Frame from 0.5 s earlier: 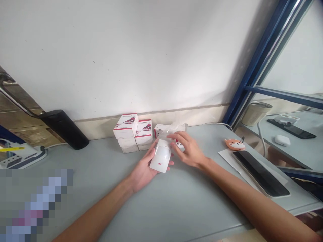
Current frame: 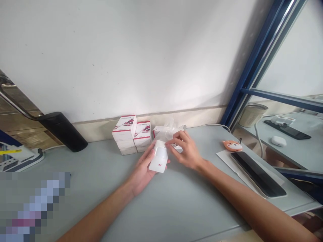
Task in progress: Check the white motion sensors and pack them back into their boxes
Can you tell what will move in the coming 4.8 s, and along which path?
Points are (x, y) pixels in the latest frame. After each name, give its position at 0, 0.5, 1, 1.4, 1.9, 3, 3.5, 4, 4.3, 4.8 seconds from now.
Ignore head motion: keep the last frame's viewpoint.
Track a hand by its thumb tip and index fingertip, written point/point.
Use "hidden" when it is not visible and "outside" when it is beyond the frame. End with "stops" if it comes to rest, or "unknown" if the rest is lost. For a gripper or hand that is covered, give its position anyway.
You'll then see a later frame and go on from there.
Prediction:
white motion sensor: (159, 157) (158, 156) (162, 152) (162, 151) (164, 151) (164, 152) (161, 154) (152, 148) (155, 149) (163, 154)
clear plastic bag: (169, 132) (165, 132) (162, 135) (161, 139) (163, 145) (164, 147) (161, 152) (153, 149) (156, 149) (164, 154)
left hand: (154, 149)/(156, 141) (154, 149)/(158, 146) (158, 153)/(159, 151) (161, 157)/(156, 143) (163, 161)/(162, 153) (166, 162)/(162, 148) (165, 161)/(161, 150) (155, 150)/(152, 142) (155, 151)/(152, 139) (163, 161)/(156, 144)
right hand: (170, 146)/(167, 145) (165, 145)/(173, 143) (164, 155)/(165, 148) (165, 158)/(167, 153) (168, 162)/(165, 156) (165, 164)/(165, 156) (164, 167)/(162, 157) (166, 152)/(163, 149) (169, 146)/(166, 142) (174, 143)/(173, 141)

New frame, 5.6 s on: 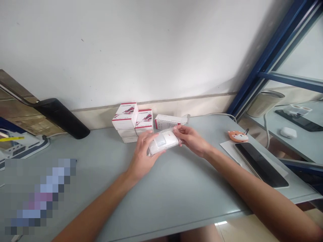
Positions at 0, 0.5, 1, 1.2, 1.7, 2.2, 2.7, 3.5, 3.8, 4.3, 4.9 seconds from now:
white motion sensor: (164, 141) (163, 139) (167, 138) (165, 137) (154, 144) (165, 135) (207, 113) (171, 124) (163, 126) (165, 134) (167, 142)
clear plastic bag: (164, 141) (163, 139) (167, 138) (165, 137) (154, 143) (166, 134) (207, 111) (173, 122) (164, 124) (165, 133) (167, 142)
red and white sensor box: (171, 122) (171, 122) (171, 122) (171, 122) (171, 122) (171, 122) (176, 122) (161, 144) (160, 144) (161, 144) (168, 144)
small white mounting bracket: (182, 135) (182, 135) (182, 135) (182, 135) (182, 135) (182, 135) (182, 135) (182, 135) (182, 135) (182, 135) (178, 126)
left hand: (161, 149)/(159, 137) (159, 144)/(154, 132) (154, 141)/(161, 132) (158, 144)/(160, 135) (144, 131)/(149, 139) (161, 121)/(165, 131) (178, 123)/(179, 112) (164, 142)/(157, 130) (158, 143)/(151, 132) (159, 143)/(146, 128) (166, 151)/(154, 145)
right hand: (174, 130)/(173, 132) (174, 129)/(177, 134) (176, 129)/(179, 133) (174, 133)/(177, 134) (163, 153)/(162, 135) (169, 145)/(158, 128) (196, 115)/(212, 99) (178, 132)/(177, 110) (174, 142)/(175, 116) (182, 134)/(175, 121) (183, 134)/(178, 129)

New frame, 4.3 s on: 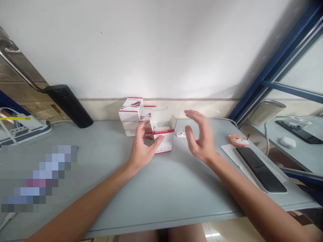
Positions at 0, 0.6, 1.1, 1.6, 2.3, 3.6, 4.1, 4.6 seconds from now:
white motion sensor: (170, 127) (170, 136) hidden hidden hidden hidden hidden hidden
clear plastic bag: (171, 126) (170, 136) hidden hidden hidden hidden hidden hidden
red and white sensor box: (163, 139) (170, 140) (169, 139) (163, 138) (168, 135) (166, 141) stops
small white mounting bracket: (182, 134) (185, 120) (169, 137) (163, 130) (166, 135) (166, 128) hidden hidden
small packet of screws: hidden hidden hidden (190, 133) (175, 131) hidden hidden hidden
left hand: (163, 137)/(151, 121) (169, 145)/(158, 137) (166, 145)/(159, 138) (158, 139)/(163, 129) (165, 145)/(174, 134) (162, 140)/(160, 126) (165, 142)/(158, 127) (162, 141)/(163, 130)
right hand: (186, 130)/(181, 116) (189, 128)/(184, 122) (180, 137)/(169, 138) (190, 132)/(188, 133) (190, 134)/(171, 131) (175, 133)/(176, 121) (176, 134)/(176, 131) (175, 137)/(175, 136)

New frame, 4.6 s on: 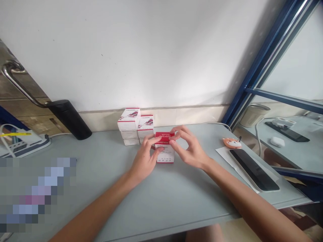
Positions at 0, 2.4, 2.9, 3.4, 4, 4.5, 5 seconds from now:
red and white sensor box: (165, 149) (208, 112) (210, 112) (208, 113) stops
stack of red and white boxes: (138, 133) (203, 126) (200, 128) (194, 127) (195, 124) stops
red and white sensor box: (129, 119) (196, 113) (196, 112) (192, 112) stops
right hand: (171, 143)/(171, 143) (213, 117)/(216, 111) (212, 118)/(216, 111) stops

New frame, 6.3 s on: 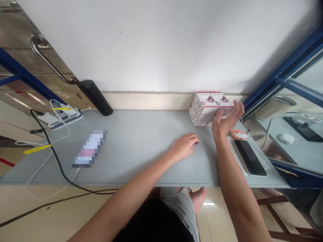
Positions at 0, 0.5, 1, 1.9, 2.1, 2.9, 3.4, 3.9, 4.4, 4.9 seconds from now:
red and white sensor box: (206, 102) (202, 104) (170, 121) (172, 124) (170, 124) (162, 122) stops
small white mounting bracket: hidden hidden hidden hidden hidden (171, 123) (187, 109) (199, 117) hidden hidden
small packet of screws: hidden hidden hidden hidden hidden hidden hidden hidden (171, 126) (207, 109)
left hand: (191, 144)/(199, 146) (192, 142)/(199, 142) (175, 118)/(174, 116) (169, 134)/(172, 125) (169, 134)/(172, 128) (159, 128)/(167, 116) stops
right hand: (222, 112)/(232, 101) (197, 114)/(202, 104) (182, 121)/(182, 119) (190, 114)/(182, 121) (185, 115)/(179, 118) (172, 126)/(171, 127) (188, 114)/(190, 113) (194, 114)/(193, 111) (178, 123)/(174, 125) (206, 111)/(205, 108)

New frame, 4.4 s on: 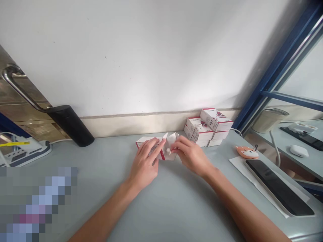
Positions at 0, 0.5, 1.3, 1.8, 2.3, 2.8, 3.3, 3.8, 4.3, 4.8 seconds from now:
red and white sensor box: (155, 148) (155, 148) (160, 144) (139, 142) stops
small packet of screws: (169, 151) (208, 126) hidden hidden hidden hidden hidden hidden hidden hidden
white motion sensor: hidden hidden (168, 139) (176, 146) (170, 162) (161, 151) (166, 158) (171, 166) stops
clear plastic bag: hidden hidden (170, 138) (178, 144) (178, 144) (174, 143) stops
left hand: (153, 155)/(166, 141) (153, 155)/(165, 140) (153, 153)/(162, 139) (163, 156)/(161, 140) (165, 155)/(175, 153) (156, 145)/(166, 144) (160, 154)/(165, 144) (165, 159)/(176, 159) (162, 159)/(175, 163) (163, 160)/(176, 164)
right hand: (177, 146)/(173, 150) (208, 128)/(205, 125) (186, 141)/(178, 140) (191, 135)/(191, 137) (185, 133)/(184, 137) (183, 152)/(174, 142) (175, 139)/(170, 146) (217, 118)/(214, 124) (221, 117)/(216, 120) (222, 121)/(230, 114)

